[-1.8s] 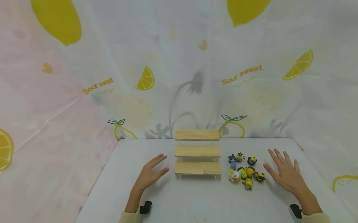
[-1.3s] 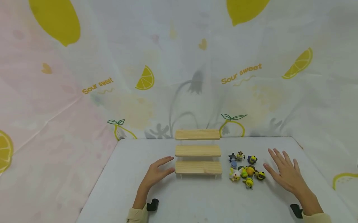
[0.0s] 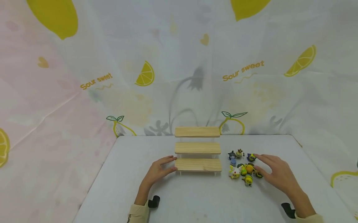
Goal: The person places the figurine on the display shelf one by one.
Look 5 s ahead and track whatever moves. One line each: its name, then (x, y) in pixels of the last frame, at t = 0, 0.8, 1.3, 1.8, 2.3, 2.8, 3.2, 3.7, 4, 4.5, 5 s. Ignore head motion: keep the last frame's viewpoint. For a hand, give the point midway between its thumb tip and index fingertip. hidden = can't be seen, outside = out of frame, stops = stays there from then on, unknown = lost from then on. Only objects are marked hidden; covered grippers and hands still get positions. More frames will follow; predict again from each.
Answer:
white and yellow long-eared figurine: (234, 173) (234, 173) (234, 173) (235, 174) (227, 167) (211, 160) (197, 157) (187, 158) (184, 160) stops
right hand: (252, 163) (240, 170) (239, 170) (238, 171) (230, 165) (214, 158) (200, 154) (189, 155) (185, 156) (183, 157) (182, 157)

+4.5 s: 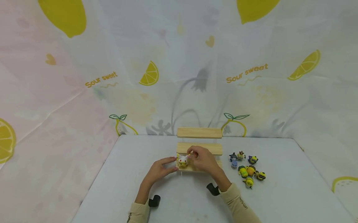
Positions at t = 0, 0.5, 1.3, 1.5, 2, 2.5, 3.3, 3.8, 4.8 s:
yellow-headed gray figurine: (249, 183) (249, 183) (249, 183) (249, 183) hidden hidden (249, 182) (248, 180) (244, 172)
right hand: (185, 157) (184, 157) (194, 157) (202, 160) (217, 167) (230, 178) (245, 186) (246, 183) (246, 173)

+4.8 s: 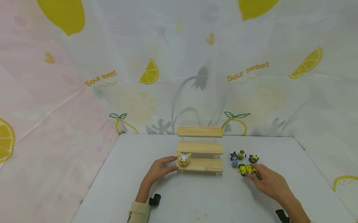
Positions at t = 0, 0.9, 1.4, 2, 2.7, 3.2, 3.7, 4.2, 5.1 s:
yellow-headed gray figurine: (244, 171) (228, 158) (217, 155) (202, 157) (198, 160) stops
right hand: (247, 172) (226, 160) (215, 158) (200, 160) (195, 162) (194, 162) (196, 163) (207, 162) (236, 166)

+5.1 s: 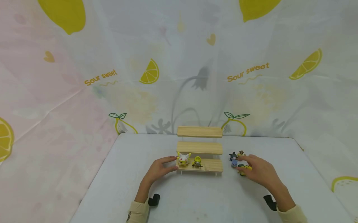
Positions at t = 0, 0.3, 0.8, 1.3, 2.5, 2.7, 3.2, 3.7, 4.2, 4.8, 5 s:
black and yellow figurine: (261, 175) (261, 175) (261, 175) (261, 175) (234, 159) (228, 159) (217, 161) (213, 163) stops
right hand: (235, 166) (247, 169) (260, 174) (261, 175) (233, 157) (227, 157) (215, 158) (211, 160) (212, 161) (225, 160) (227, 162)

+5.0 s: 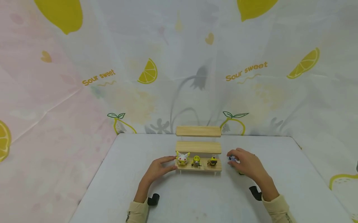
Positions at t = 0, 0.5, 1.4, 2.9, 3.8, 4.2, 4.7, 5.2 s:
small blue figurine: hidden (233, 161) (233, 161) (215, 145) (188, 141) (183, 143) (182, 144) (181, 145)
right hand: (226, 161) (229, 163) (230, 165) (212, 148) (185, 143) (179, 144) (178, 146) (184, 145)

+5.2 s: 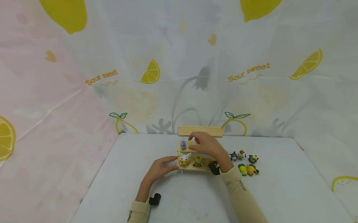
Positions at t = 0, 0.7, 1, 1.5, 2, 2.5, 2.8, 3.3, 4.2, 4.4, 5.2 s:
lime green and gray figurine: (242, 170) (242, 170) (242, 170) (242, 170) (242, 170) (243, 169) (242, 168) (243, 166) (249, 176) stops
right hand: (186, 145) (206, 150) (213, 152) (225, 161) (235, 168) (240, 174) (241, 174) (243, 171) (244, 171) (246, 175) (251, 181)

